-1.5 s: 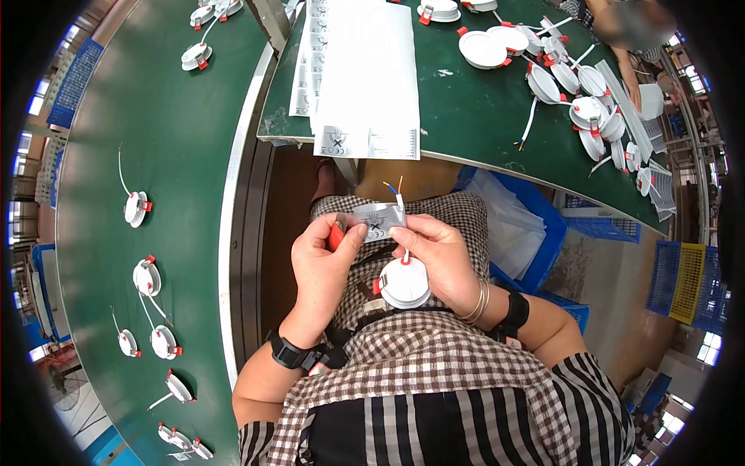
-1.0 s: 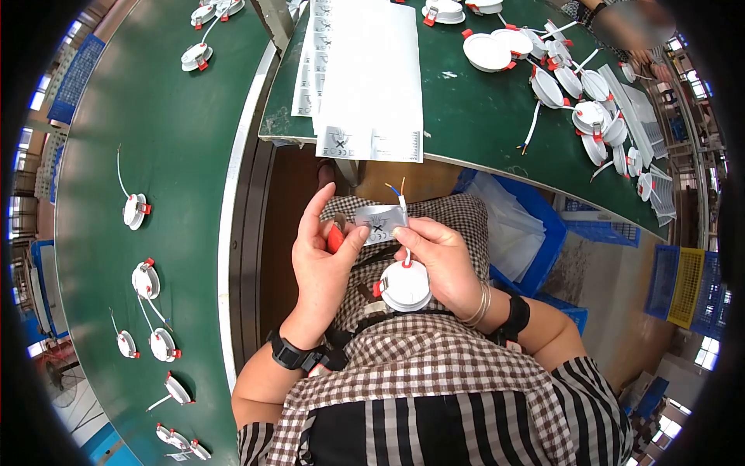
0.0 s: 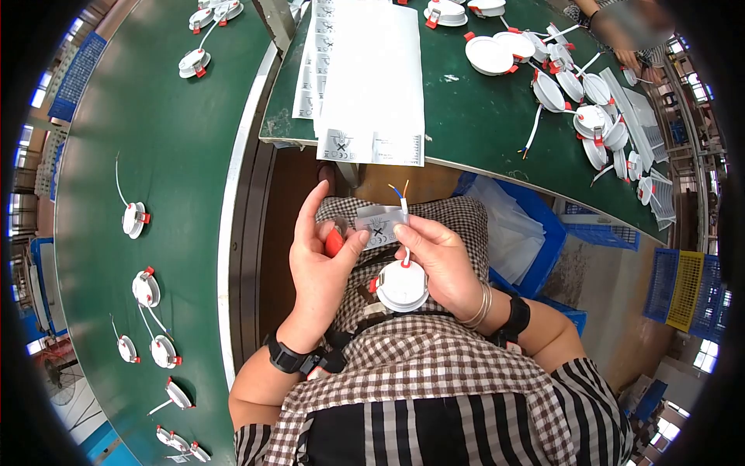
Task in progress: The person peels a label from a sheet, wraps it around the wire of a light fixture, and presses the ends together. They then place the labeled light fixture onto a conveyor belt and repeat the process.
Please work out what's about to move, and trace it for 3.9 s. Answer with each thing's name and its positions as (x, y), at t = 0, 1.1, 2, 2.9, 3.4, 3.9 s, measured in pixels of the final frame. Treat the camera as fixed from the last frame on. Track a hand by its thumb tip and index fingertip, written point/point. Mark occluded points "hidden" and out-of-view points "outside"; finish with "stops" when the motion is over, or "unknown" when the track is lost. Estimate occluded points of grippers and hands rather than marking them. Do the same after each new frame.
white round downlight with red clips: (402, 287) (396, 282) (395, 281) (397, 279) (395, 275) (393, 272)
silver printed label: (380, 225) (374, 224) (381, 211) (383, 212) (374, 210) (367, 209)
red-handled snips: (334, 240) (331, 233) (341, 222) (361, 202) (354, 196) (332, 173)
left hand: (361, 235)/(323, 187) (356, 230)/(320, 182) (367, 218)/(367, 221) (380, 215)/(376, 203) (372, 204)/(365, 198) (355, 174)/(354, 174)
right hand: (402, 228)/(390, 222) (398, 226)/(387, 222) (400, 220)/(392, 217) (392, 230)/(381, 226) (391, 216)/(382, 215) (391, 227)/(383, 220)

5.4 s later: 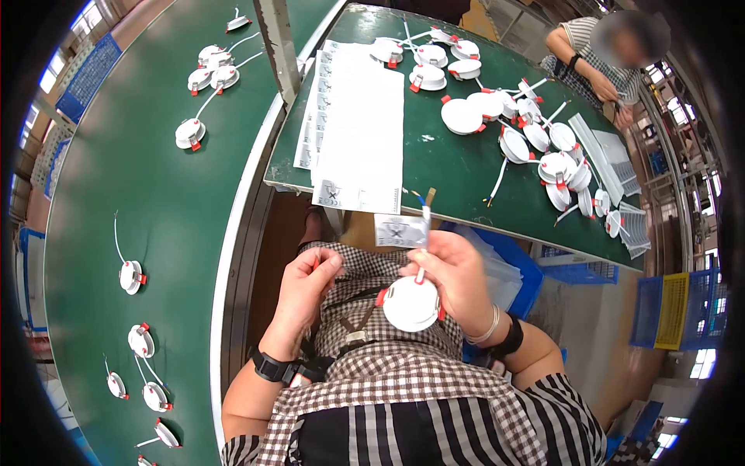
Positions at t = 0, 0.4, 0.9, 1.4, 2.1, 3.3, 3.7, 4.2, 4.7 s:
white round downlight with red clips: (411, 303) (394, 321) (394, 326) (395, 322) (393, 320) (391, 272) (428, 219) (310, 206) (272, 230)
silver printed label: (399, 231) (373, 248) (373, 256) (387, 256) (377, 255) hidden (388, 273) (250, 191) (230, 196)
red-handled snips: hidden hidden (335, 257) (326, 255) (337, 251) (332, 249) (319, 250) (275, 252) (286, 257)
left hand: (337, 259)/(341, 261) (357, 258)/(358, 253) (362, 261)/(358, 261) (353, 252)/(350, 253) (361, 249)/(361, 250) (362, 250)/(357, 235) (351, 256)/(348, 245) (296, 246)/(284, 226) (265, 239)/(258, 222)
right hand: (421, 255)/(416, 239) (397, 267)/(391, 257) (402, 263)/(392, 261) (404, 266)/(403, 266) (402, 259)/(390, 253) (398, 264)/(397, 251) (408, 286)/(409, 287) (280, 199)/(282, 189) (255, 196)/(260, 190)

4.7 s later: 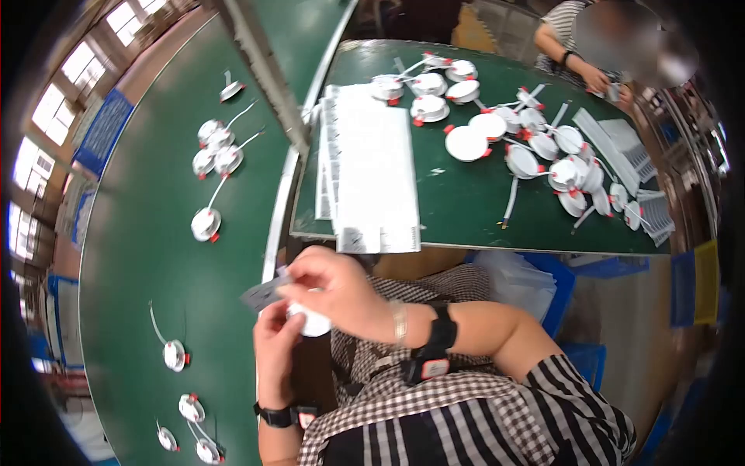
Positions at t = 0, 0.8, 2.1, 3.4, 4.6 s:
white round downlight with red clips: (310, 317) (411, 293) (420, 296) (415, 327) (192, 312)
silver printed label: (265, 292) (379, 347) (383, 331) (379, 313) (154, 295)
red-handled snips: (326, 329) (347, 338) (345, 333) hidden hidden
left hand: (304, 316)/(294, 300) (374, 345)/(374, 342) (368, 330)/(370, 330) (352, 292)/(353, 293) (187, 306)/(177, 299)
right hand: (288, 290)/(291, 282) (407, 351)/(398, 355) (406, 343)/(401, 346) (387, 316)/(389, 316) (366, 217)/(363, 193)

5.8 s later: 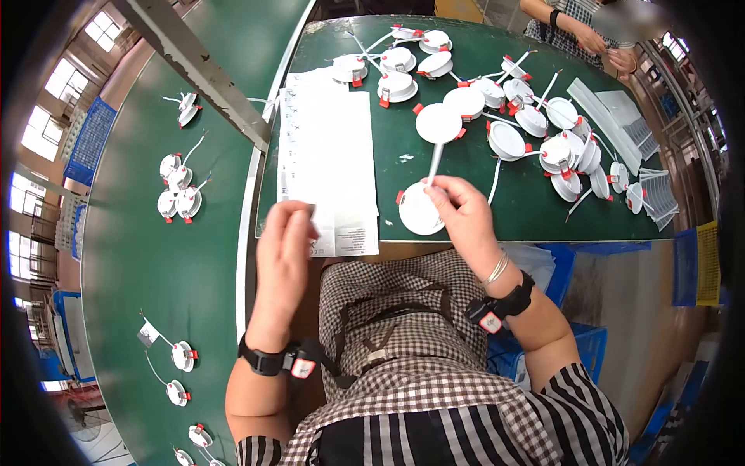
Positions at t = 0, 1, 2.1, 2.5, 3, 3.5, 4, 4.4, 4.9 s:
red-handled snips: hidden hidden hidden hidden hidden (334, 299) (331, 354) (332, 302) (317, 303)
white round downlight with red clips: (423, 209) (412, 181) (412, 181) (412, 181) (412, 181) (412, 181) (405, 171) (396, 334) (387, 331)
silver printed label: (339, 239) (339, 239) (328, 222) (384, 340) (360, 299) (379, 280) (401, 318) (400, 291) (382, 282)
left hand: (306, 218)/(308, 211) (278, 231)/(273, 227) (297, 222)/(286, 220) (331, 347)/(307, 334) (335, 306)/(319, 304) (339, 294)/(336, 289) (345, 338)/(344, 333) (356, 297)/(354, 298) (339, 296)/(339, 300)
right hand: (431, 193)/(430, 188) (334, 214)/(320, 198) (329, 200)/(314, 198) (326, 194)/(320, 194) (374, 309)/(378, 294) (394, 286)/(388, 271) (428, 143)/(421, 146) (389, 299)/(377, 278) (384, 298)/(373, 293)

